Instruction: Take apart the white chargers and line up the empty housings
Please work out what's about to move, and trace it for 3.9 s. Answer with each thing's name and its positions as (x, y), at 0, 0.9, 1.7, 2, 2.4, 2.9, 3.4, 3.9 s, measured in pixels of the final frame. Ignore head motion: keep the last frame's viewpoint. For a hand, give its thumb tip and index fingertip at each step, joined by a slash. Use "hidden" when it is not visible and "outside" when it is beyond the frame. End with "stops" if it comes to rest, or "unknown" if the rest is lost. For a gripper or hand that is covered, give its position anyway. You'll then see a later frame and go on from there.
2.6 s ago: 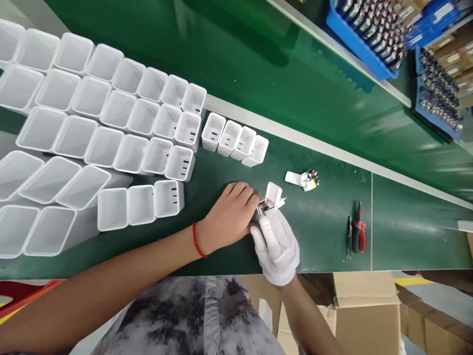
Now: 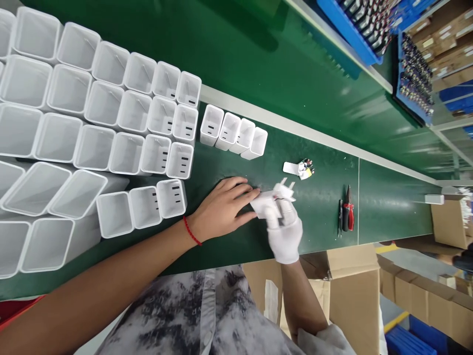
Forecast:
white charger with plug cap: (270, 202) (289, 174) (306, 85) (359, 112) stops
white charger housing: (256, 143) (256, 143) (256, 143) (256, 143) (256, 143) (264, 141) (260, 196) (259, 199)
circuit board with plug cap: (302, 169) (302, 169) (302, 169) (302, 169) (305, 170) (328, 191) (299, 198) (294, 183)
left hand: (256, 212)/(259, 193) (248, 207)/(257, 188) (247, 203)/(256, 188) (248, 203)/(257, 187) (264, 172)/(268, 148) (266, 158)/(262, 159) (259, 212)/(267, 183) (259, 208)/(256, 187)
right hand: (270, 208)/(274, 194) (293, 182)/(303, 165) (300, 92)/(318, 73) (317, 148)/(320, 128) (303, 177)/(299, 163) (358, 195)/(323, 178) (315, 215)/(317, 168) (311, 189)/(291, 172)

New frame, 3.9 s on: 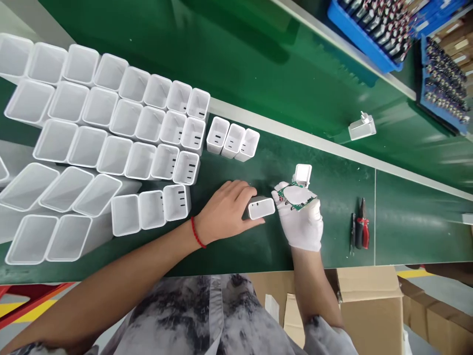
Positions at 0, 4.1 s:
circuit board with plug cap: (297, 193) (261, 206)
right hand: (314, 201)/(294, 182) (255, 224)/(285, 182)

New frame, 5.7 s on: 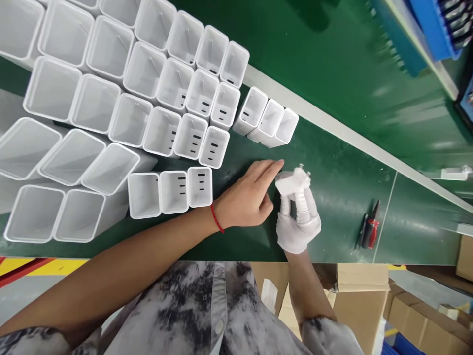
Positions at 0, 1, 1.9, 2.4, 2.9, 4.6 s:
white charger housing: hidden (291, 191) (336, 200) (341, 143) (356, 91) (454, 152)
circuit board with plug cap: hidden (294, 196) (350, 185) (377, 128) (376, 70) outside
white charger housing: (283, 128) (283, 128) (283, 128) (283, 128) (283, 126) (280, 194)
left hand: (267, 197)/(288, 167) (279, 201)/(287, 182) (267, 191)/(286, 177) (268, 195)/(288, 179) (269, 176)/(292, 146) (275, 207)/(285, 183)

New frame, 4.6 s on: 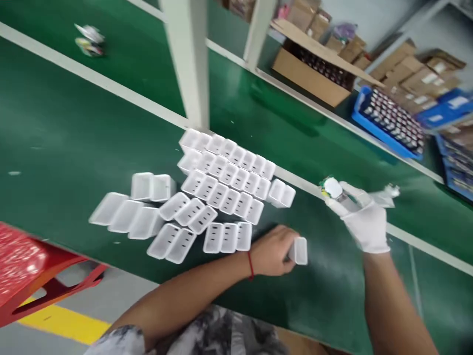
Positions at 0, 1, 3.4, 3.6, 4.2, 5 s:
white charger housing: (299, 250) (298, 249) (310, 249) (307, 247) (309, 247) (305, 250)
circuit board with plug cap: (333, 189) (315, 248) (312, 244) (314, 245) (321, 241) (316, 244)
left hand: (295, 262)/(302, 241) (293, 256)/(304, 238) (301, 256)/(312, 233) (300, 250)/(310, 235) (301, 250)/(305, 242) (300, 261)/(305, 237)
right hand: (327, 199)/(338, 186) (316, 260)/(313, 246) (314, 266)/(324, 250) (310, 251)/(308, 237) (319, 250)/(312, 235) (317, 250)/(311, 235)

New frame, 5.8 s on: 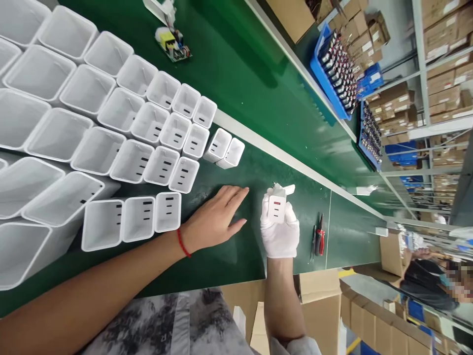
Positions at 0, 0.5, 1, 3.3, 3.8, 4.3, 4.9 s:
white charger housing: (276, 208) (296, 137) (362, 185) stops
circuit board with plug cap: (282, 191) (315, 125) (362, 178) stops
white charger housing: (232, 153) (231, 149) (235, 192) (246, 216) stops
circuit board with plug cap: (171, 40) (171, 40) (171, 40) hidden (257, 215) (255, 211) (255, 211)
left hand: (242, 216)/(250, 190) (228, 187)/(240, 170) (244, 213)/(255, 207) (248, 226)/(248, 204) (249, 228)/(248, 205) (249, 227)/(248, 204) (249, 233)/(247, 206)
right hand: (287, 200)/(278, 187) (293, 139)/(303, 131) (269, 120)/(289, 102) unknown

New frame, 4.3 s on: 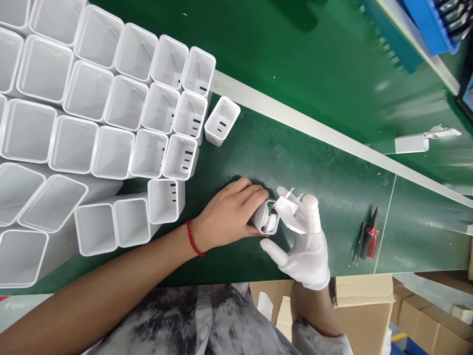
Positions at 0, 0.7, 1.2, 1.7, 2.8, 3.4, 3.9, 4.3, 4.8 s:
white charger housing: (265, 216) (266, 217) (270, 211) (291, 212) (261, 219) (262, 215) (263, 219) (264, 218) (296, 211)
circuit board with plug cap: (276, 213) (275, 212) (283, 204) (314, 225) (271, 216) (269, 213) (262, 219) (266, 217) hidden
left hand: (269, 228)/(268, 201) (269, 235)/(267, 203) (266, 223)/(267, 199) (273, 237)/(270, 186) (258, 209)/(263, 212) (257, 208)/(260, 213) (255, 209)/(258, 214) (256, 211)/(258, 213) (264, 221)/(270, 191)
right hand: (268, 237)/(315, 196) (277, 240)/(299, 226) (266, 223)/(278, 213) (284, 225)/(307, 218) (262, 217)/(263, 193) (265, 215)/(266, 192) (268, 223)/(271, 195) (265, 224)/(269, 197) (312, 205)/(302, 182)

